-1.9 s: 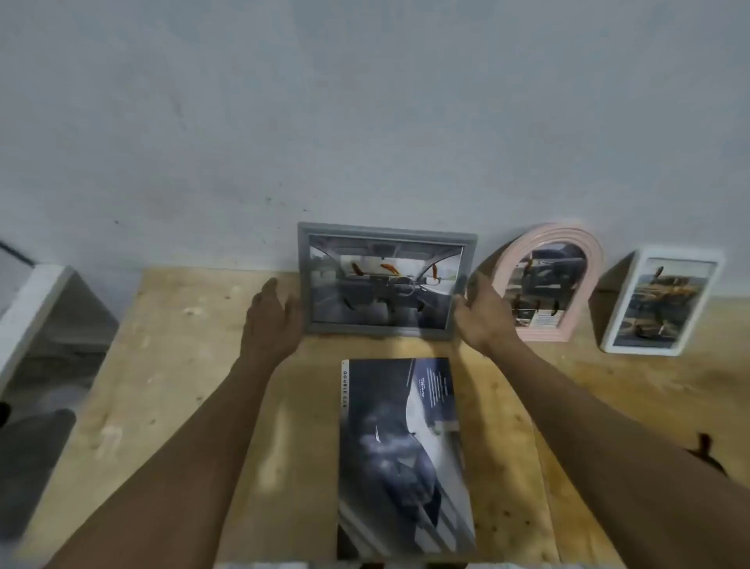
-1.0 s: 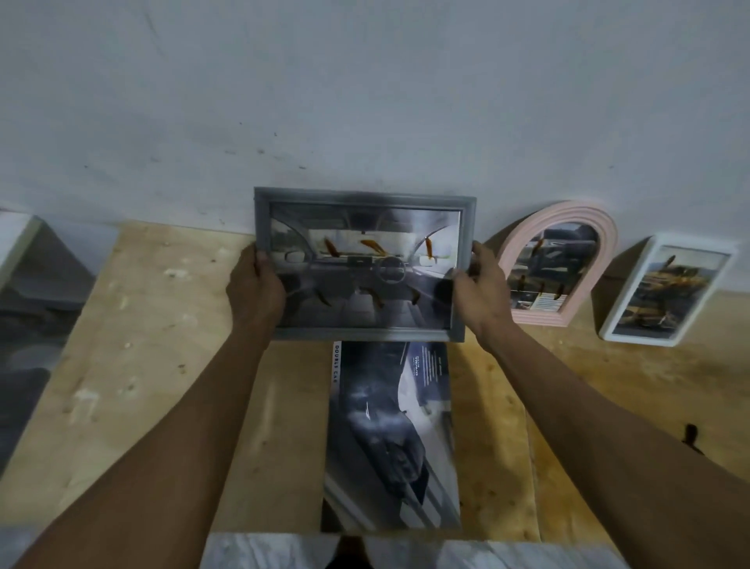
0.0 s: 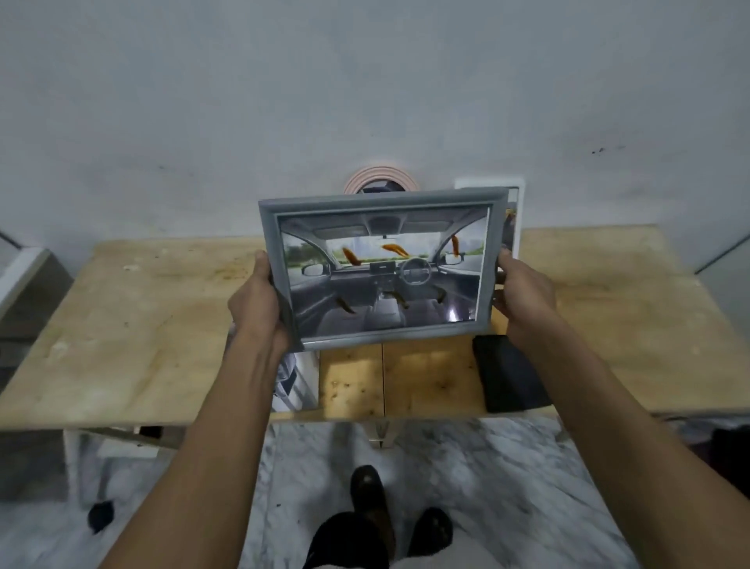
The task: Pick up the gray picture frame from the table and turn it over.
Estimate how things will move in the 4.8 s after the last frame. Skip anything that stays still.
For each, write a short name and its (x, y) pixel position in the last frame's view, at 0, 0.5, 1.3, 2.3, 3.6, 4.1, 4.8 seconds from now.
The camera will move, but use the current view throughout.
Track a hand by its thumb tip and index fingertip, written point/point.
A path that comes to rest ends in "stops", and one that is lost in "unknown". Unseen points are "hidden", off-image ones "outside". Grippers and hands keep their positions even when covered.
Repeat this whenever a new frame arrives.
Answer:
gray picture frame: (384, 269) (399, 305) (392, 357) stops
brown backing board: hidden (395, 292) (392, 351) (395, 349) (441, 348) (440, 348) (442, 336)
car brochure with wide white strip and car interior photo: (384, 270) hidden hidden hidden (391, 362) stops
left hand: (268, 245)/(290, 264) (308, 293)/(308, 291) (348, 357)/(323, 349) (367, 395)/(347, 354) (376, 404)/(333, 347) (368, 408)/(333, 348) (370, 307)/(377, 330)
right hand: (497, 247)/(485, 258) (490, 284)/(482, 284) (464, 362)/(463, 348) (460, 356)/(465, 359) (493, 353)/(505, 355) (510, 342)/(511, 341) (519, 353)/(532, 345)

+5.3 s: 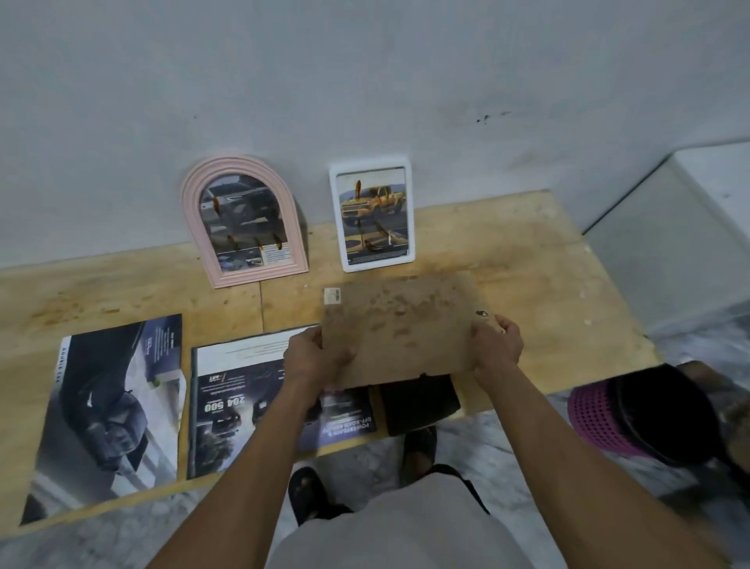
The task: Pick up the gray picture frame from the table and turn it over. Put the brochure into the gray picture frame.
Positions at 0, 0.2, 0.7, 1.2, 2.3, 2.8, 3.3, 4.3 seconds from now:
brown backing board: (404, 328) (417, 319) (421, 316) (425, 314) (432, 303) stops
car brochure with wide white strip and car interior photo: (275, 393) (275, 393) (275, 393) (275, 393) (275, 393) (283, 392) (283, 390) (159, 401)
left hand: (354, 348)/(336, 332) (386, 332)/(366, 323) (402, 328)/(385, 329) (400, 324)/(389, 325) (222, 418)/(204, 418) (207, 412)/(206, 409) (214, 404)/(207, 408) (106, 438)/(102, 432)
right hand: (480, 323)/(492, 317) (494, 301)/(501, 299) (487, 309)/(499, 302) (477, 318)/(492, 295) (319, 389)/(330, 382) (322, 389)/(333, 380) (319, 386)/(333, 378) (274, 385)/(291, 403)

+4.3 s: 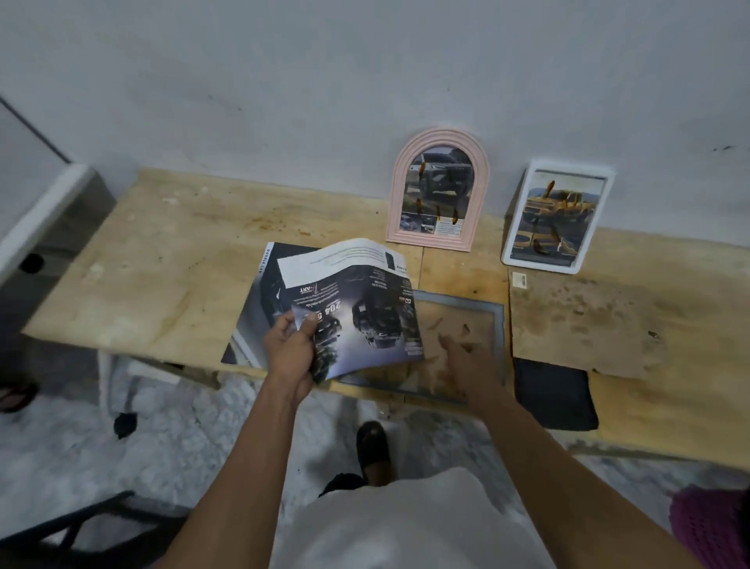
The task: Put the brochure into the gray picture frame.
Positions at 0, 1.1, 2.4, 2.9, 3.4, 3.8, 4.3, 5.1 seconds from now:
car brochure with wide white strip and car interior photo: (354, 307) (208, 296) (186, 284) stops
gray Hilux truck brochure: (272, 305) (272, 305) (272, 305) (286, 305) (284, 299) (283, 295) (308, 278) (393, 330)
left hand: (317, 318)/(317, 312) (154, 273)/(148, 270) (145, 287)/(135, 279) (237, 292)/(235, 292) (249, 292)/(244, 288) (246, 285)/(245, 287) (241, 277)/(239, 278) (340, 321)/(334, 304)
right hand: (440, 331)/(442, 355) (240, 267)/(283, 250) (215, 285)/(211, 268) (298, 305)/(319, 297) (312, 299)/(335, 292) (323, 292)/(324, 290) (340, 298)/(344, 295) (468, 365)/(491, 352)

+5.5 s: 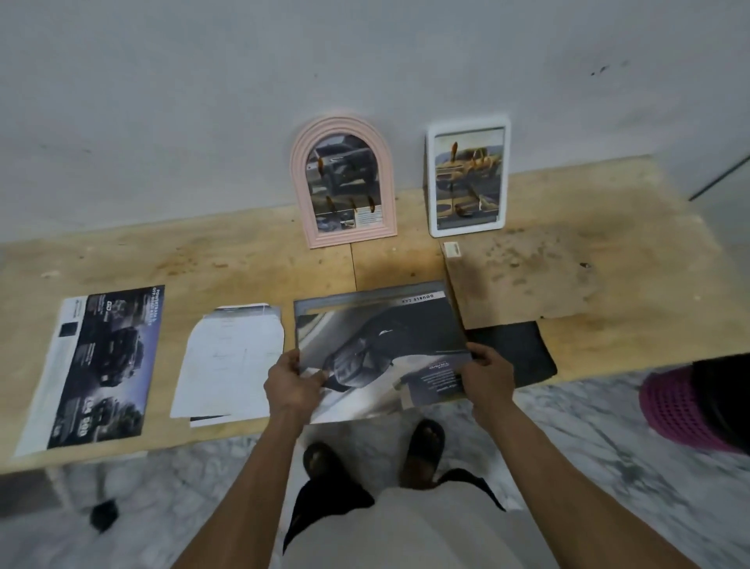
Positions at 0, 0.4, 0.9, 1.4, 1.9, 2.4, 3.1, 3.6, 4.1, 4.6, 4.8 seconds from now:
brown backing board: (519, 276) (519, 276) (519, 276) (519, 276) (519, 276) (519, 276) (519, 276) (520, 276) (514, 291) (400, 328) (400, 339)
left hand: (328, 373)/(304, 357) (328, 368)/(317, 358) (338, 379)/(315, 362) (342, 383)/(312, 350) (344, 398)/(308, 336) (339, 384)/(309, 340) (450, 299)/(427, 290) (499, 282)/(485, 288) (482, 268)/(461, 280) (348, 322)/(321, 329) (344, 342)/(328, 343)
right hand: (462, 367)/(464, 349) (464, 352)/(464, 335) (456, 359)/(459, 347) (430, 368)/(447, 335) (420, 368)/(445, 331) (418, 372)/(431, 330) (531, 300)/(539, 278) (586, 273)/(590, 263) (579, 261)/(592, 273) (433, 302)/(476, 293) (432, 322)/(479, 306)

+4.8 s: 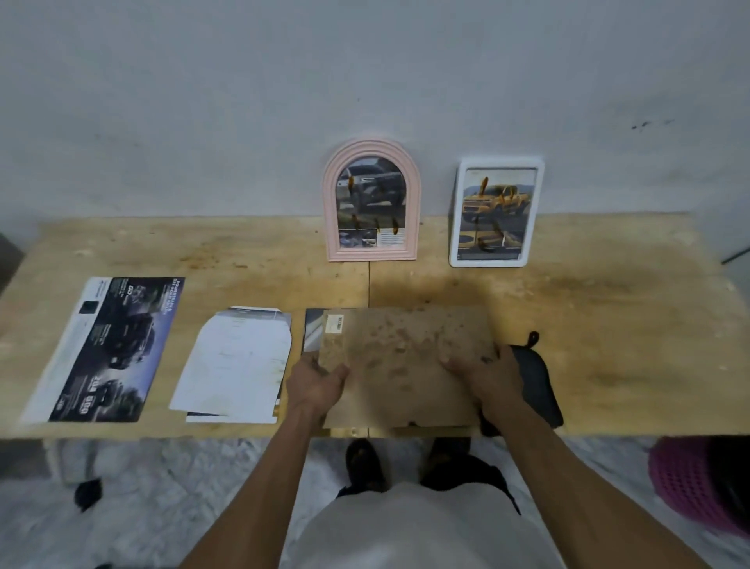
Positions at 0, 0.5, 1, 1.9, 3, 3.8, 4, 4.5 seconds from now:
brown backing board: (405, 365) (436, 365) (420, 367) (383, 366) stops
left hand: (349, 361)/(332, 359) (307, 385)/(303, 382) (307, 385)/(300, 382) (302, 377)/(297, 381) (357, 391)/(320, 343) stops
right hand: (440, 353)/(490, 343) (469, 357)/(515, 348) (450, 361)/(495, 363) (412, 355)/(465, 357) (403, 377)/(423, 317) (405, 376)/(432, 313) (405, 376)/(431, 316) (412, 403)/(421, 338)

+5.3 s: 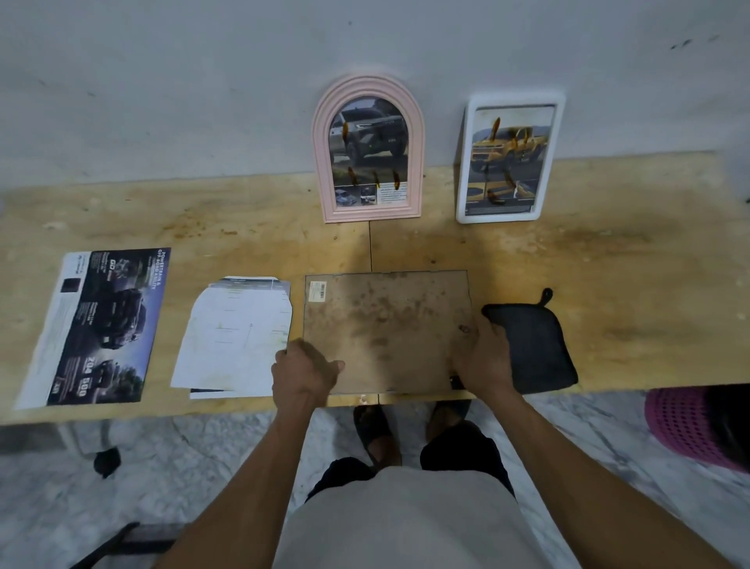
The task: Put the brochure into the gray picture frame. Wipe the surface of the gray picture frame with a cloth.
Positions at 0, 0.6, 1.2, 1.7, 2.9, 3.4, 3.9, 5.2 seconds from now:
gray picture frame: (388, 332) (390, 282) (365, 257) (371, 305) (382, 316) (380, 314) (380, 315) (385, 319)
brown backing board: (388, 332) (389, 272) hidden hidden hidden hidden hidden hidden
gray Hilux truck brochure: hidden hidden (364, 259) (370, 306) (383, 317) stops
black cloth: (530, 346) (530, 346) (530, 346) (530, 346) (530, 346) (531, 345) (517, 342) (434, 287)
left hand: (345, 358)/(308, 358) (287, 261)/(291, 279) (211, 181)/(245, 236) (282, 257)/(275, 282) (356, 375)/(310, 329) (352, 375)/(310, 331) (352, 376)/(311, 330) (300, 308)/(293, 284)
right hand: (462, 347)/(462, 332) (489, 244)/(475, 267) (500, 178)/(488, 208) (477, 290)/(474, 280) (455, 321)/(469, 307) (492, 321)/(499, 303) (496, 337)/(515, 310) (417, 297)/(425, 277)

